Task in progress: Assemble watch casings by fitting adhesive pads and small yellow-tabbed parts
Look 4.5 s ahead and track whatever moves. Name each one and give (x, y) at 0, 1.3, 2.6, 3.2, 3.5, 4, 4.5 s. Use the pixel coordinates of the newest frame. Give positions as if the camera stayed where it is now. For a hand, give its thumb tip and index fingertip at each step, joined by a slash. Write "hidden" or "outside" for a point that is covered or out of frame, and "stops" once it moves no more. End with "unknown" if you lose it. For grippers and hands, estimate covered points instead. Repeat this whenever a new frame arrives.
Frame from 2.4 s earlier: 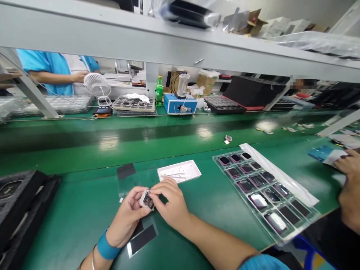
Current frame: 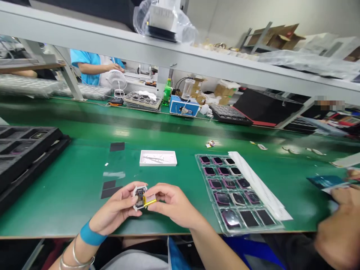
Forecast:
silver watch casing with yellow-edged battery: (141, 197) (76, 185) (88, 178) (98, 172) (103, 168) (111, 166) (111, 170)
small black adhesive pad: (110, 183) (110, 183) hidden hidden hidden (115, 166) (113, 169)
left hand: (140, 197)/(145, 185) (81, 178)/(87, 176) (89, 173)/(94, 169) (103, 166)/(107, 162) (107, 163)/(112, 161) (116, 163)/(119, 161) (118, 164)/(118, 164)
right hand: (149, 209)/(145, 196) (105, 176)/(107, 172) (115, 181)/(114, 181) (116, 179)/(115, 182) (112, 183)/(113, 184) (114, 166)/(120, 167) (114, 168)/(119, 165)

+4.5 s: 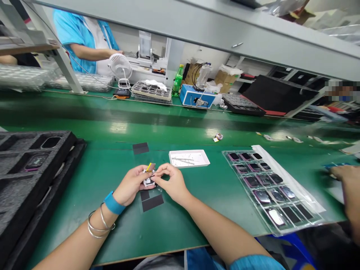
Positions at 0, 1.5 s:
right hand: (152, 178)/(157, 174) (155, 179)/(151, 179)

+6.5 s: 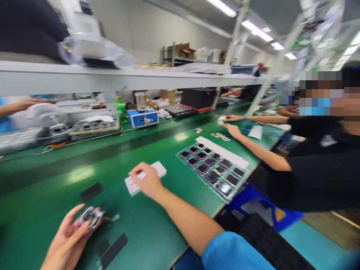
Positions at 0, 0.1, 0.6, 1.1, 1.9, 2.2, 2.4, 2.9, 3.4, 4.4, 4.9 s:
purple watch casing with yellow-edged battery: (92, 218) (90, 219) (90, 225) (92, 223) (102, 230) (100, 231) (93, 229) (79, 245) (82, 243) (92, 237) (99, 229)
small black adhesive pad: hidden hidden (97, 250) (97, 250) (97, 250) (97, 250) (97, 250) (95, 243) (92, 234) (95, 235) (100, 230)
left hand: (89, 218)/(85, 206) (87, 220)/(83, 208) (86, 228)/(85, 210) (90, 226)/(86, 209) (101, 226)/(107, 213) (106, 221)/(108, 216) (97, 219)/(98, 216) (86, 234)/(92, 226) (91, 230)/(94, 226) (99, 223)/(101, 222) (102, 226)/(106, 215)
right hand: (129, 176)/(128, 177) (135, 169)/(133, 169) (104, 213)/(101, 215) (99, 222)/(102, 212) (103, 214)/(98, 216) (102, 214)/(99, 216) (104, 216)/(100, 213) (103, 241)/(102, 243) (97, 231)/(99, 233) (100, 233)/(95, 231) (100, 214)/(100, 217)

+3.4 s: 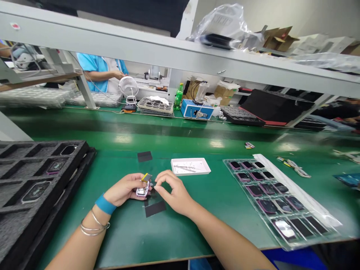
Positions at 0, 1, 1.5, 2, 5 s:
purple watch casing with yellow-edged battery: (142, 189) (149, 189) (154, 187) (151, 181) (4, 231)
left hand: (150, 184)/(150, 182) (156, 183)/(154, 182) (158, 186)/(159, 179) (152, 179)/(155, 173) (17, 227)/outside
right hand: (156, 188)/(157, 190) (154, 190)/(152, 187) (157, 177)/(156, 178) (153, 185)/(147, 186) unknown

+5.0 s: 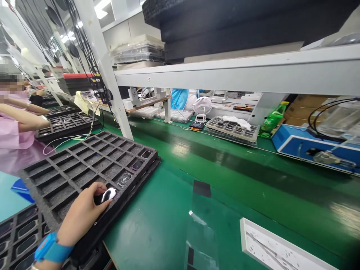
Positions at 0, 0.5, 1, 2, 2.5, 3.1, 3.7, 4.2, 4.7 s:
purple watch casing with yellow-edged battery: hidden outside (284, 268) outside outside outside outside outside (225, 249)
left hand: (111, 198)/(106, 190) (112, 197)/(105, 190) (110, 196)/(105, 191) (111, 196)/(106, 190) (110, 196)/(106, 191) (111, 195)/(106, 190) (110, 195)/(105, 191) (182, 240)/(183, 201) (231, 264)/(236, 240)

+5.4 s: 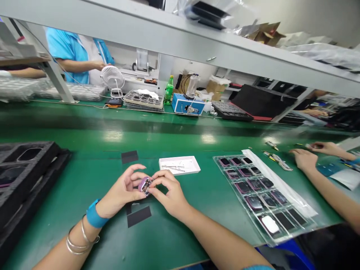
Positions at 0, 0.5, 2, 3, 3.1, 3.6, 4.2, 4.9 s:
purple watch casing with yellow-edged battery: (145, 186) (145, 184) (148, 183) (146, 182) (147, 183) (148, 184) (144, 181) (150, 193)
left hand: (146, 194)/(145, 168) (147, 190)/(145, 170) (152, 191)/(144, 174) (146, 184)/(143, 166) (147, 186)/(144, 167) (149, 187)/(145, 168) (144, 182)/(142, 164) (152, 192)/(157, 181)
right hand: (149, 189)/(149, 189) (151, 189)/(150, 189) (153, 188)/(150, 188) (164, 173)/(160, 172) (158, 179)/(154, 180) (157, 182)/(155, 186) (149, 193)/(152, 179) (155, 185)/(152, 179)

